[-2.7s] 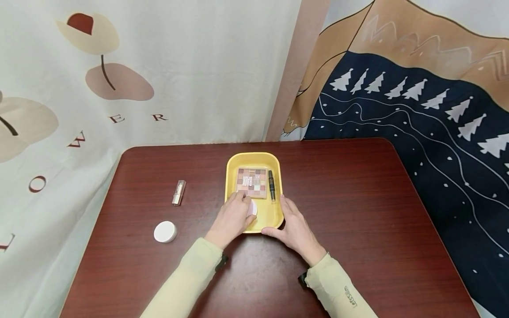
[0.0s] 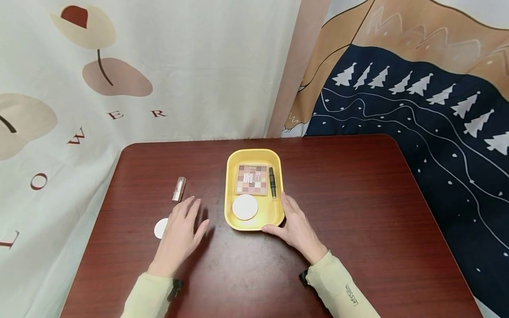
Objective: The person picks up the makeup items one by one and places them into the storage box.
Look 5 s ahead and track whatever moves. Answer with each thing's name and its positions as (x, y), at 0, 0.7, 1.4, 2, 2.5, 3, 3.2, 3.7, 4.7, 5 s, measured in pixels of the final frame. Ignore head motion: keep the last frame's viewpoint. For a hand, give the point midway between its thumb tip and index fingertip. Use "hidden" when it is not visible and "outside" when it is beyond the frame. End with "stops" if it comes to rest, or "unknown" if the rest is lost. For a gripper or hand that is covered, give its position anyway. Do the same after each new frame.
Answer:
small round white jar: (164, 229) hidden hidden hidden (168, 226) (169, 225) (170, 224) (175, 219) (195, 212) (204, 211)
left hand: (195, 211) (180, 214) (171, 217) (168, 223) (166, 225) (165, 222) (166, 221) (169, 215) (190, 207) (199, 205)

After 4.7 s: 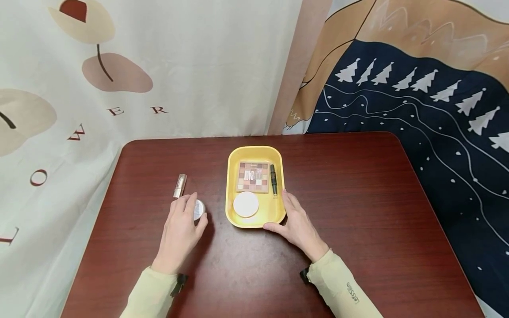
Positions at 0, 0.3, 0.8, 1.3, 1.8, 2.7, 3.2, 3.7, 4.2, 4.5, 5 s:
small round white jar: (196, 209) (205, 208) (217, 205) (227, 205) (239, 203) (252, 200) (256, 201) (259, 201) (261, 202) (264, 201) (268, 202)
left hand: (191, 205) (200, 203) (213, 201) (223, 200) (237, 200) (249, 197) (254, 197) (257, 197) (260, 200) (262, 201) (266, 203)

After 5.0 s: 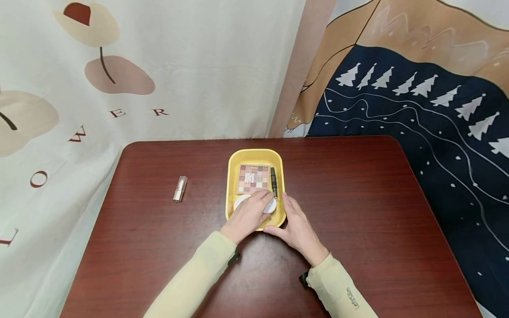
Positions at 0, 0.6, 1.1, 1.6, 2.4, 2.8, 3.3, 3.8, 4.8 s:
left hand: (266, 206) (267, 206) (266, 207) (263, 208) (251, 205) (239, 205) (227, 205) (214, 202) (195, 195)

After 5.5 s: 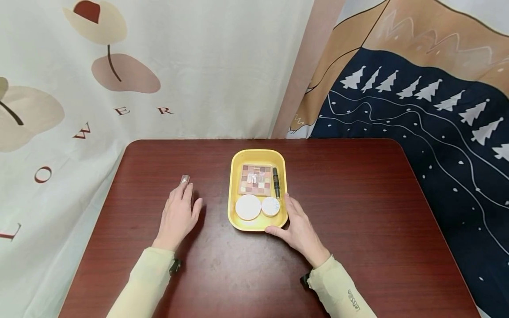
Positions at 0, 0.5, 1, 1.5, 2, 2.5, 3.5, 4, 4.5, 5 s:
rose gold lipstick tube: (183, 186) (183, 186) (184, 186) (183, 186) (183, 186) (183, 186) (196, 182) (205, 180) (214, 182) (221, 185)
left hand: (187, 191) (180, 190) (175, 191) (173, 194) (172, 194) (170, 194) (182, 189) (191, 187) (199, 189) (205, 194)

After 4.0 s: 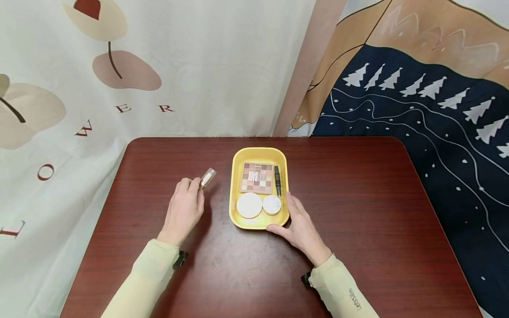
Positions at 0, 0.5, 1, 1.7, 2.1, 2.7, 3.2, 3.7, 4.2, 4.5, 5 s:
rose gold lipstick tube: (207, 178) (215, 180) (222, 184) (237, 189) (243, 194) (250, 202) (257, 205) (261, 208) (264, 211) (266, 213) (266, 216)
left hand: (192, 186) (200, 187) (207, 192) (219, 197) (225, 201) (232, 207) (239, 210) (244, 213) (246, 215) stops

